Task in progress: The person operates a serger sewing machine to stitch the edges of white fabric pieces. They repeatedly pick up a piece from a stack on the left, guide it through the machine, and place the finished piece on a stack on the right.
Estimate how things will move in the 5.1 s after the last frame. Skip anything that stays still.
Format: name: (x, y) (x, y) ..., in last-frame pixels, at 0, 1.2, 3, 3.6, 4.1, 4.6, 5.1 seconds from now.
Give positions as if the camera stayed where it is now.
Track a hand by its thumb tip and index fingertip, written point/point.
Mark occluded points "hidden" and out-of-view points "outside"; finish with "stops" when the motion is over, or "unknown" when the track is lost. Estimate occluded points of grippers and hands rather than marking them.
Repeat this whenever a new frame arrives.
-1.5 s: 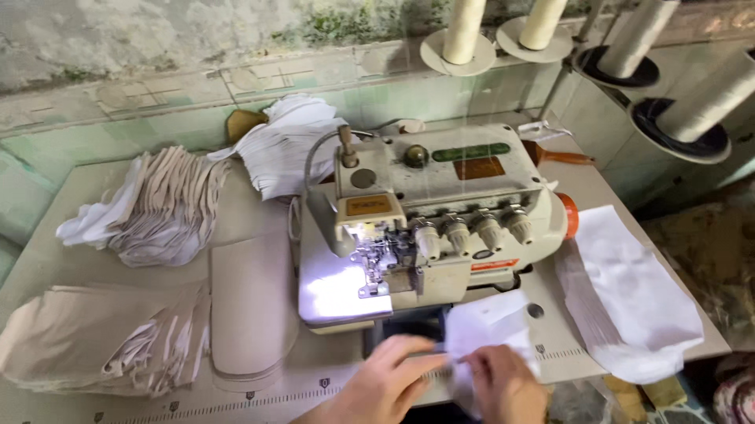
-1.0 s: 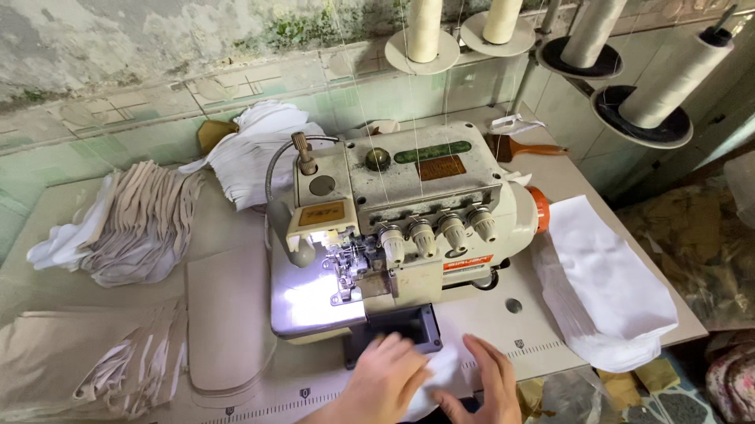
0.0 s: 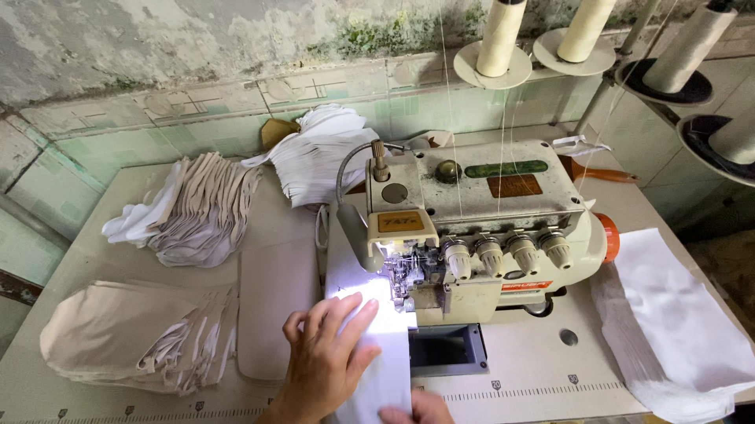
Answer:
white fabric piece: (380, 367) (367, 360) (382, 355) hidden hidden hidden hidden
beige fabric piece: (272, 304) (272, 304) (320, 393) (376, 366) (371, 361) (367, 365) (365, 341)
left hand: (379, 349)/(374, 310) (357, 358)/(318, 308) (310, 391)/(317, 340) (375, 309)/(362, 314) (385, 307)/(375, 311) (384, 320)/(385, 323) (380, 294)/(382, 291)
right hand: (384, 402)/(393, 412) (393, 387)/(388, 380) (322, 418)/(323, 377) (400, 380)/(414, 347) (393, 372)/(409, 381) (381, 407)/(395, 409) (390, 377)/(404, 393)

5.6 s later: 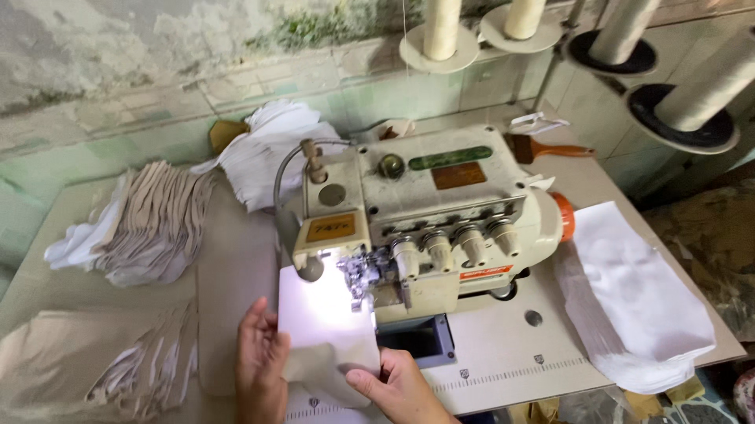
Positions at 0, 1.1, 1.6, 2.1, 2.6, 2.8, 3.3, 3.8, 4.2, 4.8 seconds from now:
beige fabric piece: (327, 330) (333, 353) (324, 332) (325, 327) (326, 334) (332, 332) (326, 333) (318, 312) (324, 308) (324, 309)
left hand: (283, 340)/(263, 308) outside (291, 420)/(279, 401) (316, 405)/(330, 394) (326, 419)/(336, 409) outside/(320, 400) (303, 389)/(324, 375) (303, 368)/(312, 368) (327, 363)/(327, 344) (320, 366)/(322, 349)
right hand: (350, 378)/(341, 377) outside (350, 399)/(339, 410) (372, 387)/(356, 381) outside/(347, 408) (359, 411)/(349, 407) (345, 415)/(331, 418) (335, 374)/(327, 385) (347, 357)/(353, 377) (344, 361)/(343, 375)

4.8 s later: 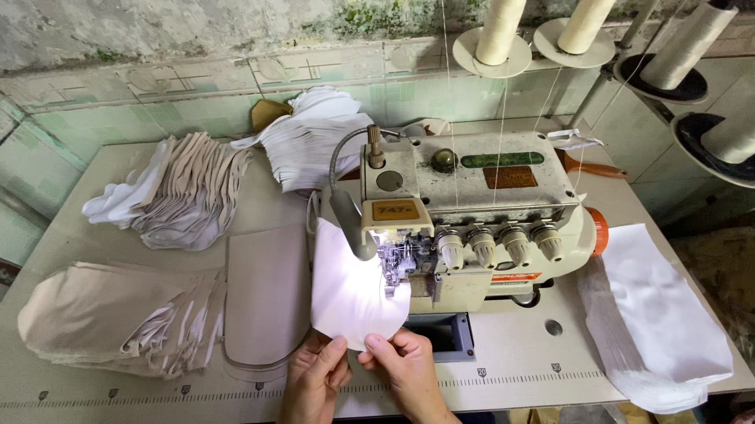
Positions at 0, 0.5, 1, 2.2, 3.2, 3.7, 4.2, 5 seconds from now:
beige fabric piece: (354, 292) (355, 285) (353, 273) (405, 298) (108, 306) stops
white fabric piece: (663, 303) (663, 303) (663, 303) (663, 303) (663, 303) (663, 303) (663, 303) (507, 341)
left hand: (344, 347)/(346, 331) (368, 347)/(371, 340) (382, 320)/(382, 314) (421, 321)/(413, 300) (35, 275)/(7, 282) (286, 354)/(282, 337) (294, 353)/(284, 363) (457, 382)/(464, 368)
right hand: (368, 345)/(365, 358) (363, 362)/(367, 378) (391, 338)/(385, 350) (397, 357)/(397, 370) (384, 364)/(376, 367) unknown

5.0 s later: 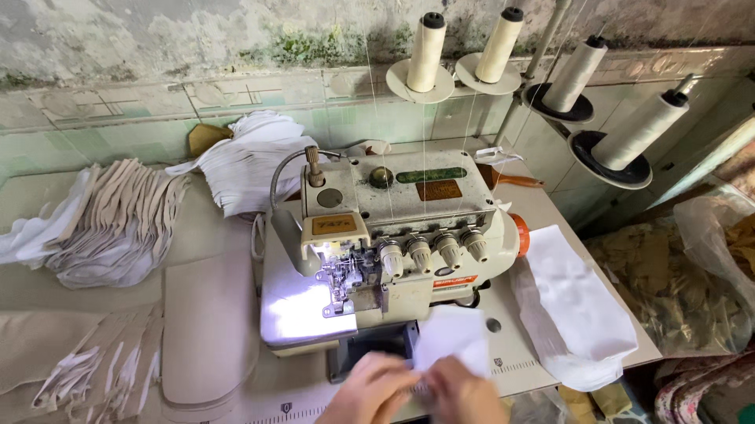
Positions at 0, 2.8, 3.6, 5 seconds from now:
white fabric piece: (454, 347) (316, 359) hidden hidden
beige fabric piece: (208, 330) (241, 418) (314, 376) (303, 356)
left hand: (410, 392)/(415, 377) outside (313, 328)/(307, 331) (321, 292)/(311, 294)
right hand: (437, 384)/(435, 373) (236, 423)/(220, 390) (343, 384)/(363, 341) (333, 374)/(344, 386)

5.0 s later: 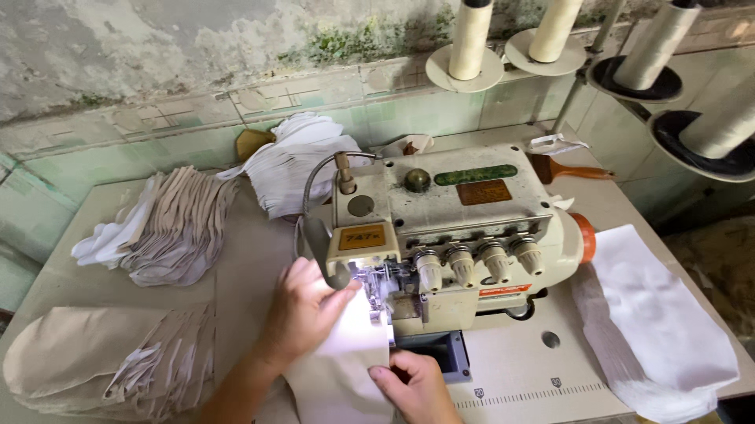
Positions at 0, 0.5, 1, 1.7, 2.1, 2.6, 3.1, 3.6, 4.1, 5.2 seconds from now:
beige fabric piece: (342, 359) (344, 348) (351, 357) (352, 358) (353, 357) (344, 336) (343, 317) (343, 311) (345, 310) (314, 282)
left hand: (357, 297)/(347, 298) (306, 380)/(284, 338) outside/(335, 423) outside outside (310, 405)/(309, 411) (326, 383)/(332, 388) (349, 373)/(342, 400) (345, 378)/(349, 401) (363, 320)/(362, 311)
right hand: (374, 377)/(384, 391) (362, 401)/(358, 405) outside/(357, 416) outside/(358, 417) outside (354, 405)/(352, 421) (342, 387)/(338, 397) (365, 379)/(358, 386) (355, 375)/(354, 386) (388, 371)/(385, 374)

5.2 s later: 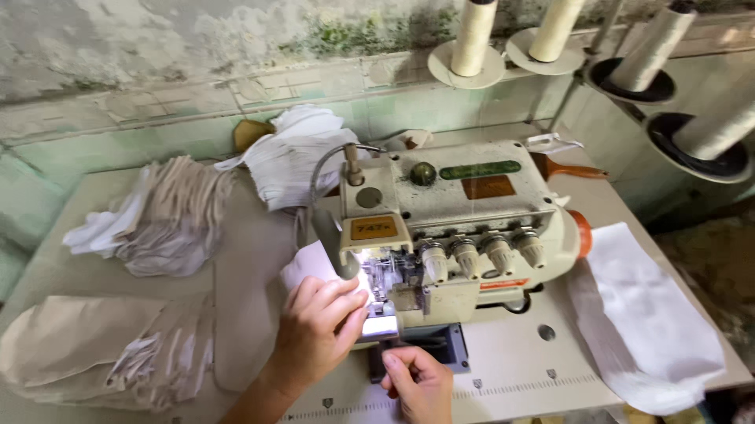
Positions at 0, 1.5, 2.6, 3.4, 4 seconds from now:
beige fabric piece: (319, 273) (178, 342) (97, 345) stops
white fabric piece: (651, 304) (651, 304) (659, 328) outside outside
left hand: (367, 311)/(367, 302) (100, 309)/(105, 289) (57, 347)/(9, 324) (506, 357)/(514, 330) (408, 401)/(416, 402)
right hand: (389, 362)/(385, 366) (395, 371)/(390, 366) (613, 323)/(624, 326) (474, 422)/(467, 404) outside/(413, 400)

